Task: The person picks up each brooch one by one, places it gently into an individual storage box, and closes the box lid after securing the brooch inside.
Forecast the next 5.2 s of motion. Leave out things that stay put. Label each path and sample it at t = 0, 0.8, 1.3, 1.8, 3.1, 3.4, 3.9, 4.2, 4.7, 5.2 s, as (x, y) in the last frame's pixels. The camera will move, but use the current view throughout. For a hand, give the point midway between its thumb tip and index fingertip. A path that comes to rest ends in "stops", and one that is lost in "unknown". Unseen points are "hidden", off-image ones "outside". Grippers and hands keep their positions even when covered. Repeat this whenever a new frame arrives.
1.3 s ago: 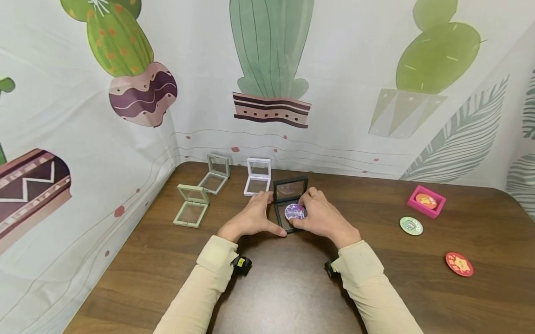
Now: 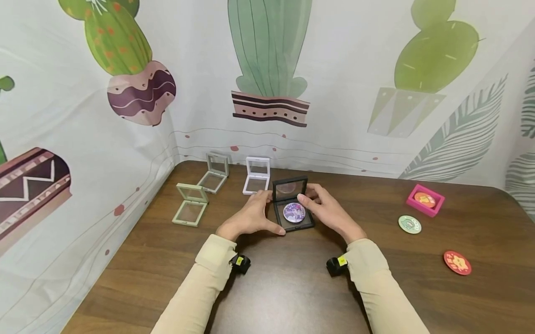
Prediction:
right hand: (296, 190) (299, 189) (299, 194) (298, 196) (298, 206) (296, 208) stops

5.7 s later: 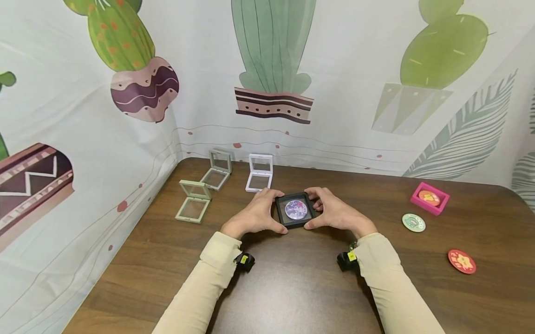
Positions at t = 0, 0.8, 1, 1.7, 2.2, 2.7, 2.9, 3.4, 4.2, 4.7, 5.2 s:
black display box: (295, 210) (295, 210) (295, 210) (295, 209) (297, 208) (299, 206) (300, 206) (307, 204) (312, 201) (315, 202) (325, 198)
purple round brooch: (296, 209) (296, 209) (296, 209) (296, 208) (298, 207) (300, 206) (301, 205) (307, 203) (314, 200) (317, 201) (327, 197)
right hand: (299, 208) (299, 208) (299, 208) (297, 205) (299, 203) (301, 203) (302, 202) (309, 200) (314, 198) (317, 198) (327, 195)

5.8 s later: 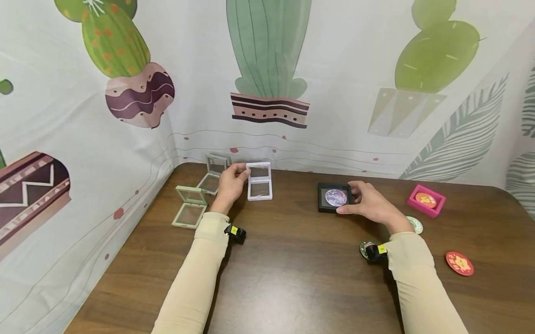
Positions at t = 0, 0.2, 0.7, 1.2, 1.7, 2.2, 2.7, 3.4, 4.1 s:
black display box: (334, 198) (338, 196) (345, 195) (351, 193) (354, 192) (357, 191) stops
purple round brooch: (336, 198) (339, 196) (347, 195) (351, 193) (355, 192) (358, 191) stops
pale lavender display box: (259, 180) (261, 180) (263, 182) (266, 185) (271, 187) (276, 190) (279, 192) stops
left hand: (243, 168) (244, 169) (247, 171) (250, 173) (255, 176) (260, 179) (263, 181) stops
right hand: (336, 196) (339, 196) (347, 194) (352, 193) (356, 191) (359, 191) stops

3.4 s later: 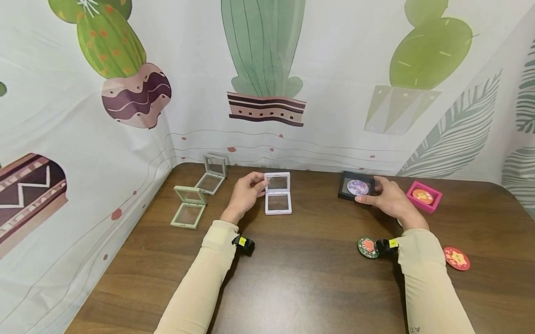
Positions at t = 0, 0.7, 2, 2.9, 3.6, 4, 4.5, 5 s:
right hand: (359, 187) (359, 187) (369, 190) (387, 207) (399, 217) (400, 224) stops

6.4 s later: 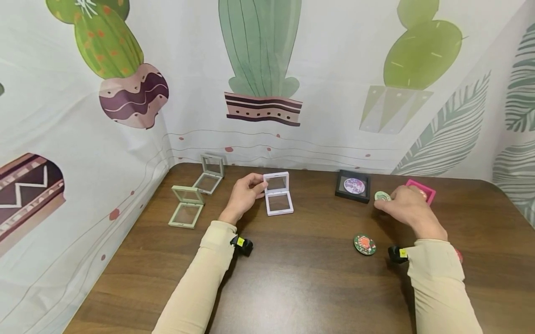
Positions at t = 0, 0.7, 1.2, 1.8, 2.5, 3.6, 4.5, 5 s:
pale green round brooch: (383, 198) (345, 194) (329, 197) (313, 197) (295, 198) (284, 199) stops
right hand: (378, 207) (342, 197) (325, 201) (311, 201) (293, 203) (281, 201) (279, 202) (288, 201)

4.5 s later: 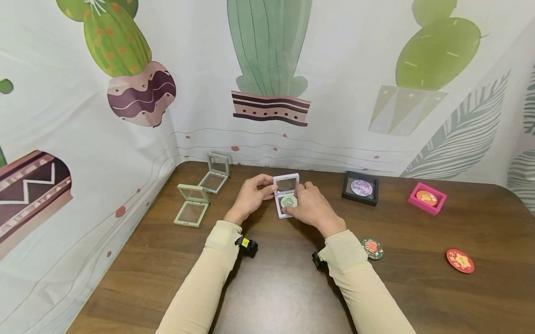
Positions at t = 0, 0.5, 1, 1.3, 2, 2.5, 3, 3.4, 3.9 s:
pale lavender display box: (287, 194) (287, 194) (289, 195) (289, 196) (289, 199) (290, 204) stops
left hand: (271, 185) (271, 185) (271, 185) (273, 186) (276, 185) (277, 192) (279, 198) (281, 203) (283, 205)

